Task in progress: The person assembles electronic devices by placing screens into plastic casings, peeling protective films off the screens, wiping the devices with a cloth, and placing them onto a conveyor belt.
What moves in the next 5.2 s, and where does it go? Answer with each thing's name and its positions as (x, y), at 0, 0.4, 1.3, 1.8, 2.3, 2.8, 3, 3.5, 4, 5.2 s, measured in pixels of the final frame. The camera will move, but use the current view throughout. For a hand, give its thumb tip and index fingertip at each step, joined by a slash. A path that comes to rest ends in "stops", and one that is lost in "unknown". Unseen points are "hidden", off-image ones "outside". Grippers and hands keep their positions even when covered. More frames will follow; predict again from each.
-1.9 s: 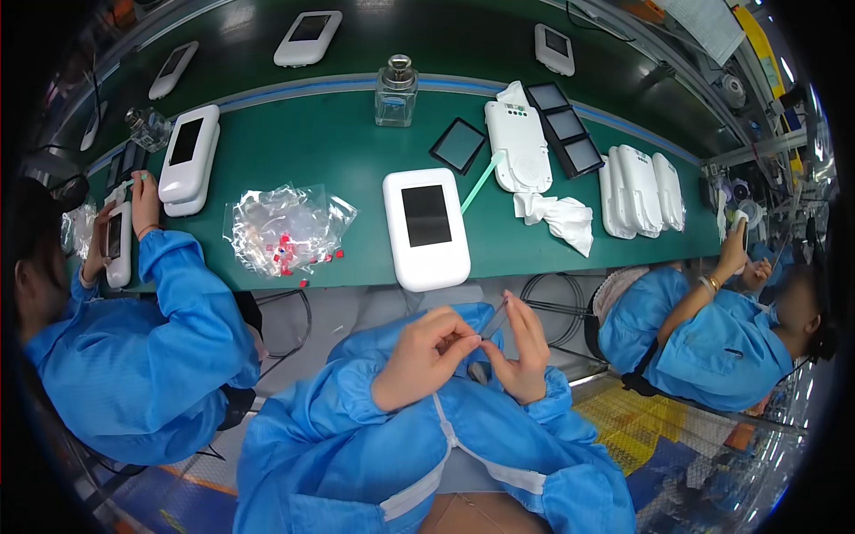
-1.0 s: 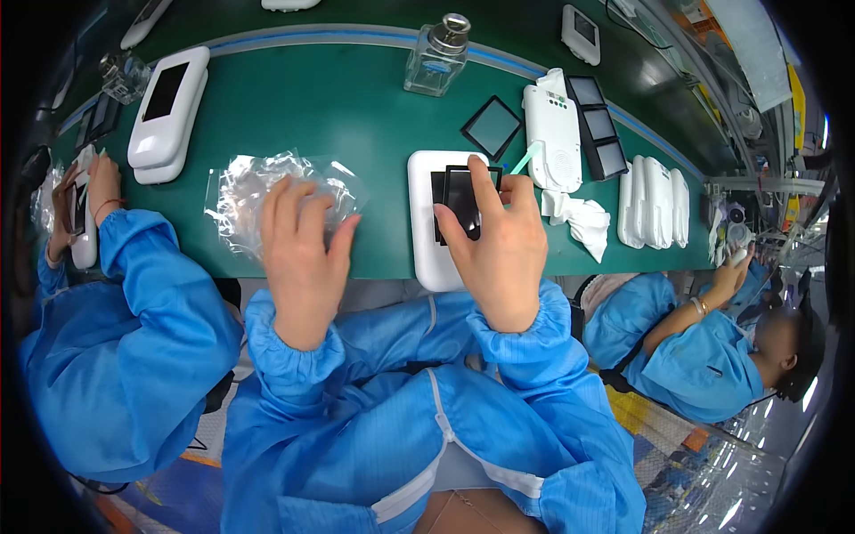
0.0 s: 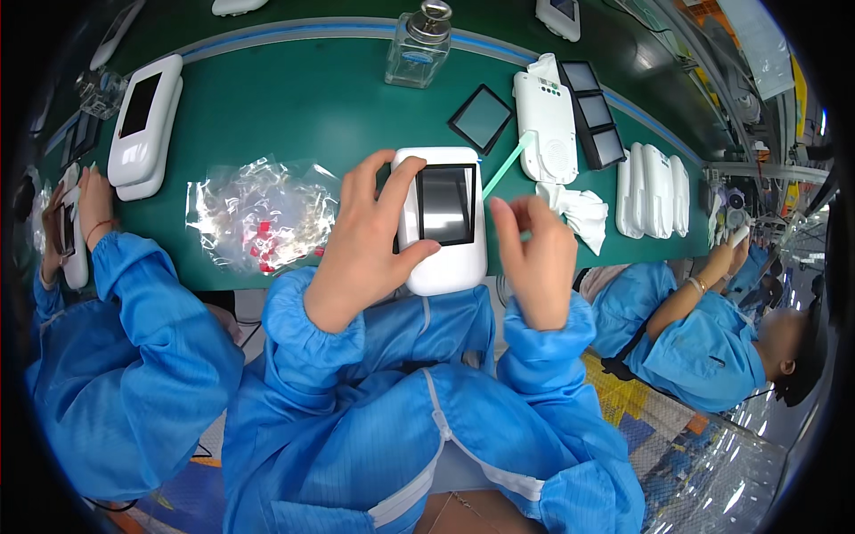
white plastic device: (440, 220) (441, 223) (459, 403) (467, 411) stops
black-bordered screen panel: (445, 204) (440, 211) (470, 409) (477, 419) stops
clear protective film with blue tab: (445, 204) (440, 211) (476, 407) (478, 407) (478, 404) (469, 436) (475, 450) (477, 485) (481, 489) (473, 494)
left hand: (425, 246)/(420, 164) (425, 254)/(414, 168) (452, 445)/(440, 368) (431, 436)/(438, 367) (450, 446)/(447, 368) (444, 440)/(445, 375) (465, 459)/(457, 379) (462, 470)/(455, 377) (462, 476)/(457, 368) (470, 479)/(429, 342)
right hand: (494, 204)/(521, 182) (465, 247)/(461, 233) (513, 373)/(529, 351) (510, 444)/(501, 431) (494, 423)/(516, 406) (501, 453)/(493, 446) (501, 473)/(496, 469) (522, 484)/(522, 487) (532, 440)/(557, 427) (521, 400)/(541, 398)

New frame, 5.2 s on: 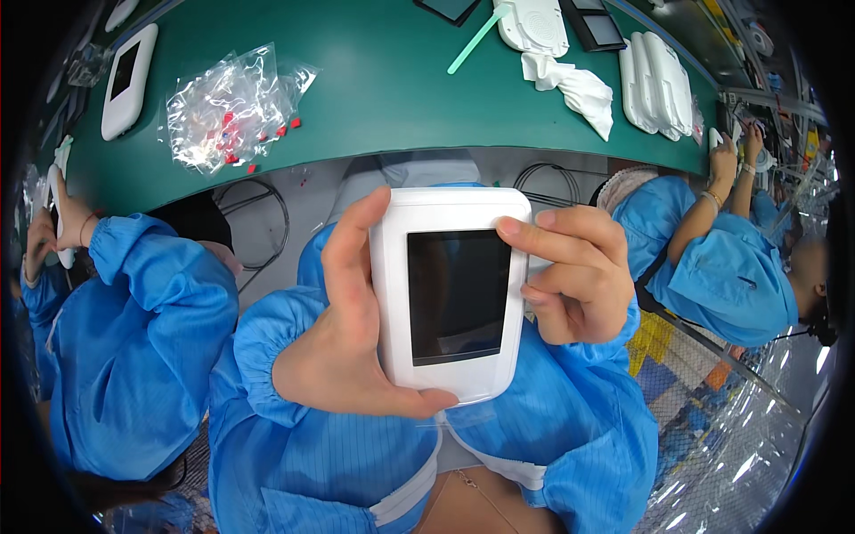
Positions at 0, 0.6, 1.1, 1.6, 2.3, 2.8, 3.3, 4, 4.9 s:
white plastic device: (452, 296) (470, 294) (463, 289) (460, 323) (453, 288) (463, 250) (457, 254) outside hidden
black-bordered screen panel: (457, 296) (477, 293) (470, 287) (466, 315) (451, 268) (461, 238) (451, 242) outside hidden
clear protective film with blue tab: (448, 413) (450, 413) (450, 412) (440, 349) (429, 277) (429, 230) (397, 134) (416, 197) (406, 97)
right hand: (515, 281)/(540, 275) (522, 275)/(539, 267) (534, 270)/(545, 270) (454, 260)/(454, 233) (484, 331)/(441, 208) (448, 251)/(443, 164) (448, 305)/(422, 177) outside (457, 153)/(410, 96)

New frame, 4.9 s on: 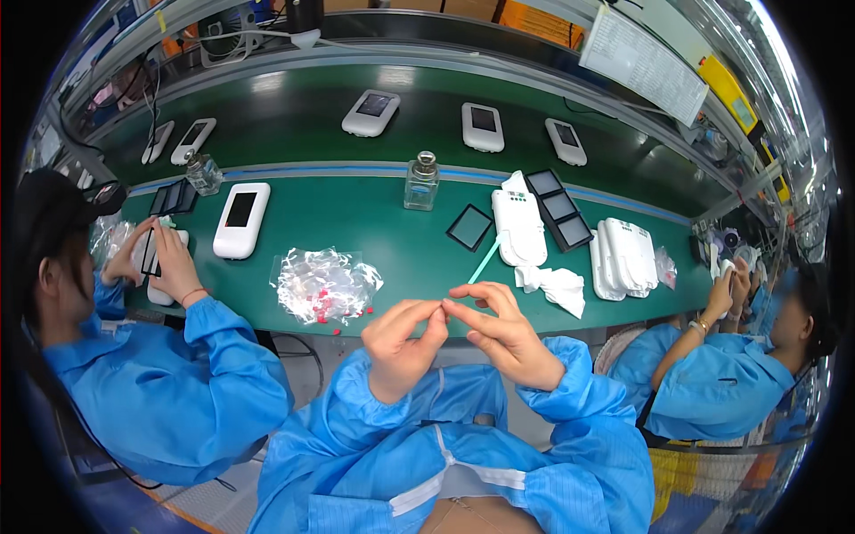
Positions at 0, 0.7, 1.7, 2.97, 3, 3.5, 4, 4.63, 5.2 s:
white plastic device: (520, 227) (520, 221) (421, 328) (381, 359) (385, 359) (440, 360) (438, 355) (425, 344) (423, 352)
white wiping cloth: (554, 286) (554, 286) (554, 286) (554, 286) (554, 286) (553, 276) (536, 366) (451, 371) (480, 364)
clear protective film with blue tab: (444, 307) (339, 302) hidden hidden hidden hidden hidden hidden hidden
left hand: (442, 309)/(442, 299) (342, 306)/(336, 291) (367, 326)/(418, 300) (311, 353)/(371, 320) (313, 350)/(375, 318) (375, 340)/(436, 325) (381, 331)/(443, 318) (360, 346)/(423, 317) (361, 345)/(418, 321)
right hand: (468, 336)/(446, 306) (498, 243)/(538, 205) (466, 330)/(468, 320) (426, 287)/(423, 276) (451, 275)/(450, 268) (569, 280)/(572, 268) (546, 381)/(553, 359) (445, 422)/(427, 381) (483, 402)/(475, 361)

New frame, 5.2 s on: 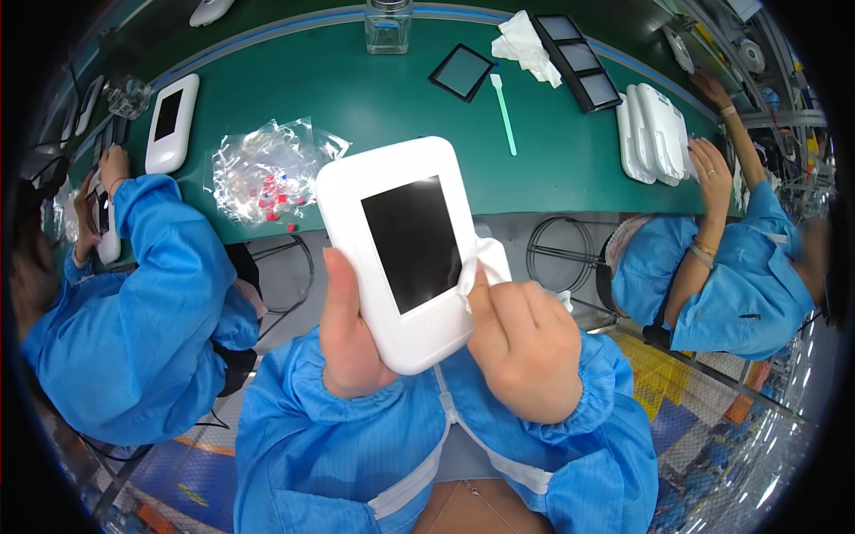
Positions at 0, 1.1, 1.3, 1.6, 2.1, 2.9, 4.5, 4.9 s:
white plastic device: (402, 254) (433, 252) (433, 245) (429, 246) (413, 259) (434, 166) stops
black-bordered screen panel: (461, 72) (461, 72) (460, 74) (459, 77) (458, 75) (573, 149) (472, 143) (430, 144)
white wiping cloth: (486, 271) (577, 140) stops
left hand: (307, 258)/(390, 207) (337, 220)/(424, 189) (340, 214)/(434, 185) (336, 218)/(426, 195) (289, 234)/(428, 183) (398, 139)/(410, 155) (295, 211)/(279, 210) (396, 219)/(372, 153)
right hand: (490, 320)/(479, 265) (514, 122)/(522, 87) (462, 101)/(475, 63) (460, 102)/(471, 68) (459, 99)/(471, 68) (597, 178)/(581, 164) (453, 163)/(492, 104) (410, 166)/(432, 109)

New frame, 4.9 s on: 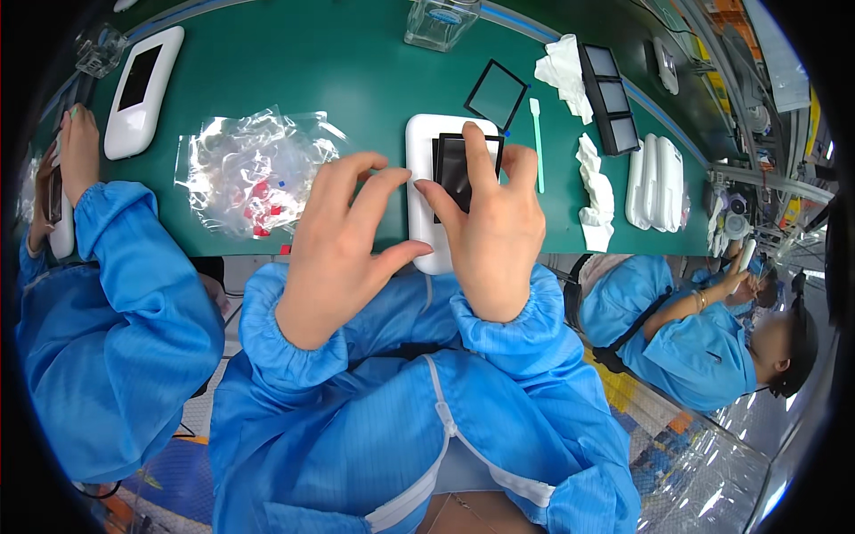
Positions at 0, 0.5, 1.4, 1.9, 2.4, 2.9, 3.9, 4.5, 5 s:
white plastic device: (449, 192) (446, 194) (442, 193) (464, 300) (465, 374) (463, 386) stops
black-bordered screen panel: (469, 176) (466, 177) (454, 179) (491, 310) (497, 389) (493, 407) (490, 405) (486, 404) (493, 412)
clear protective film with blue tab: (469, 176) (464, 177) (450, 178) (481, 306) (492, 379) (494, 379) (477, 443) (480, 490) (481, 489)
left hand: (411, 250)/(400, 174) (431, 216)/(449, 132) (430, 220)/(435, 135) (473, 376)/(469, 243) (470, 424)/(476, 334) (463, 437)/(478, 357) (462, 433)/(465, 346) (451, 451)/(460, 336) (452, 461)/(458, 344)
right hand: (434, 190)/(475, 131) (460, 169)/(481, 129) (475, 214)/(469, 227) (511, 351)/(515, 344) (529, 346)/(556, 317) (524, 408)/(525, 390) (498, 476)/(503, 482) (548, 484)/(557, 503) (535, 369)/(536, 356)

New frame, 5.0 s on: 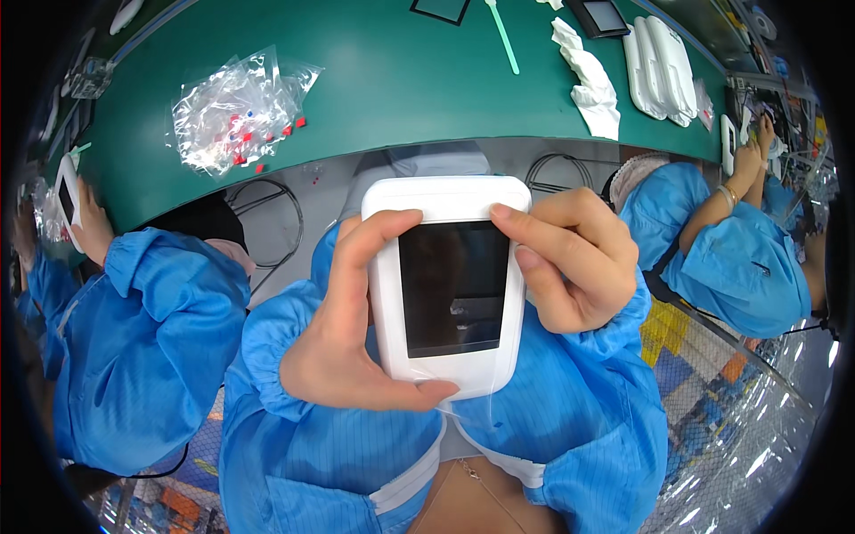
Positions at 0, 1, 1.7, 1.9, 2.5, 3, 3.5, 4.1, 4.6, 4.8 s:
black-bordered screen panel: (453, 288) (457, 296) (452, 294) (453, 294) (454, 299) (457, 302) (458, 305) (456, 306) (455, 298) (447, 298)
clear protective film with blue tab: (464, 411) (467, 416) (467, 416) (466, 416) (461, 414) (446, 407) (449, 409) (461, 412) stops
left hand: (440, 380)/(402, 206) (445, 390)/(405, 219) (441, 388)/(397, 214) (442, 389)/(398, 214) (449, 398)/(363, 198) (450, 395)/(358, 200) (450, 396)/(357, 209) (453, 408)/(389, 233) (449, 395)/(365, 205) (447, 393)/(358, 201)
right hand: (520, 245)/(501, 211) (553, 250)/(534, 217) (519, 260)/(502, 218) (517, 261)/(502, 217) (523, 257)/(506, 218) (524, 263)/(508, 227) (525, 274)/(512, 235) (532, 260)/(513, 240) (521, 266)/(501, 229) (460, 290)/(429, 231)

